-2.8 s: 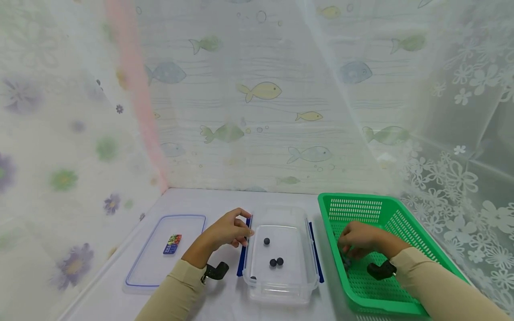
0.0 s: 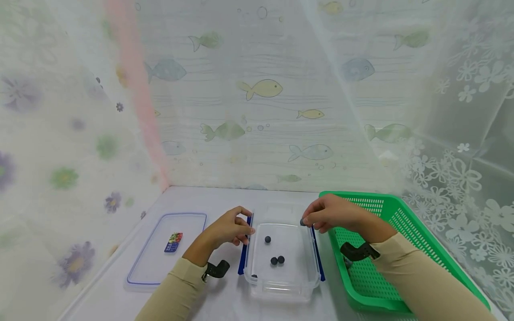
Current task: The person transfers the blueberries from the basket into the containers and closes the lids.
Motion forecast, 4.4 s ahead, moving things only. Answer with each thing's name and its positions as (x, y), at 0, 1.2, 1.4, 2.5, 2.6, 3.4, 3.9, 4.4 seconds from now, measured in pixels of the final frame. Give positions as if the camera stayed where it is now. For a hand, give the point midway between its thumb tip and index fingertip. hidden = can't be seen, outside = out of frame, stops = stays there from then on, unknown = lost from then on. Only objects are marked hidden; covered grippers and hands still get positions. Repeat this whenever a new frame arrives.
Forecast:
dark blueberry: (303, 223) (294, 229) (305, 273) stops
right hand: (302, 222) (293, 227) (293, 227) (306, 218) (308, 216) (331, 209) (334, 216) (331, 224)

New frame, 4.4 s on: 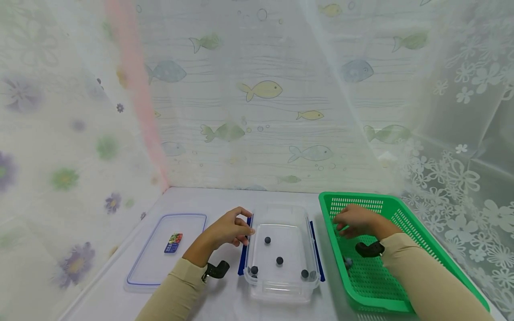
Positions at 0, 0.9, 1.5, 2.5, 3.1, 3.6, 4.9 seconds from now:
dark blueberry: hidden hidden hidden (339, 219) (336, 209) (333, 200) (301, 207)
right hand: (331, 225) (331, 230) (334, 233) (336, 218) (334, 206) (329, 200) (298, 203)

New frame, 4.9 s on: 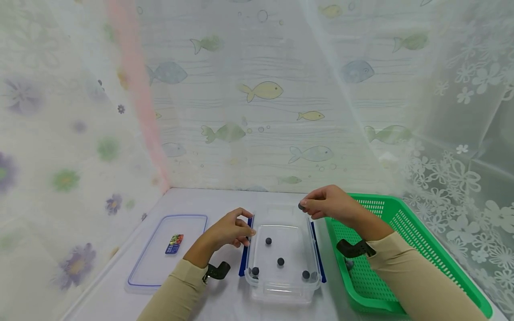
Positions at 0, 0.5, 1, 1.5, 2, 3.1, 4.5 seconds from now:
dark blueberry: (301, 207) (283, 256) stops
right hand: (299, 204) (298, 206) (301, 207) (312, 212) (330, 223) (340, 252) (344, 251)

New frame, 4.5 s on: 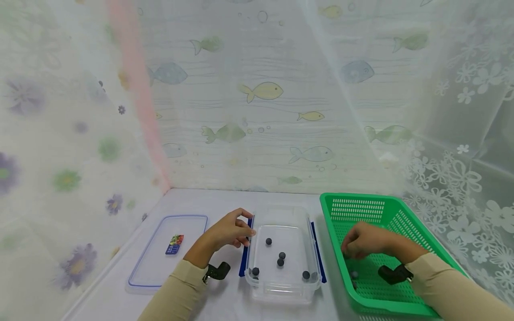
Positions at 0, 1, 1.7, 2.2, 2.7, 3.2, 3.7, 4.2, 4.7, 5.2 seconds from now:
dark blueberry: (346, 256) (331, 217) (310, 215) (303, 217) (255, 291) stops
right hand: (344, 252) (328, 217) (309, 215) (301, 217) (299, 219) (302, 219) (313, 220) (332, 225) (350, 242) (352, 261)

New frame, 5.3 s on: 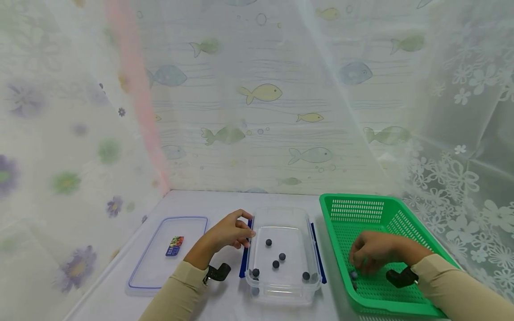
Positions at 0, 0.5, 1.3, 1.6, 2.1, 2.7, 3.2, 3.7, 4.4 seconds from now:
dusty blue blueberry: (354, 275) (353, 274) (352, 259) (351, 247) (341, 230) (315, 222) (302, 223) (300, 225) (302, 256)
right hand: (350, 263) (348, 270) (349, 256) (348, 244) (339, 230) (315, 222) (302, 223) stops

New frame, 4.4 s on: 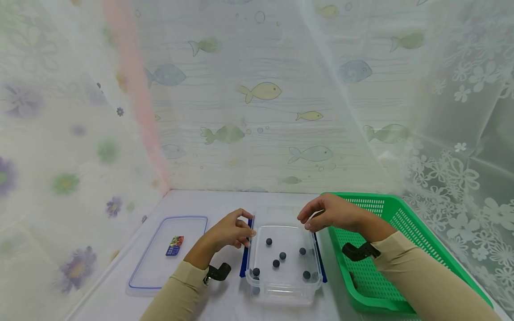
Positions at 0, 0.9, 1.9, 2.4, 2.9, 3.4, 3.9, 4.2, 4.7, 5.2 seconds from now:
dark blueberry: (354, 282) (354, 282) (354, 282) (354, 282) (354, 282) (354, 278) (353, 273) (349, 255) (344, 230) (324, 223)
right hand: (300, 224) (310, 227) (340, 238) (346, 254) (349, 265) (346, 269) (348, 266) (346, 251) (344, 229) (323, 222)

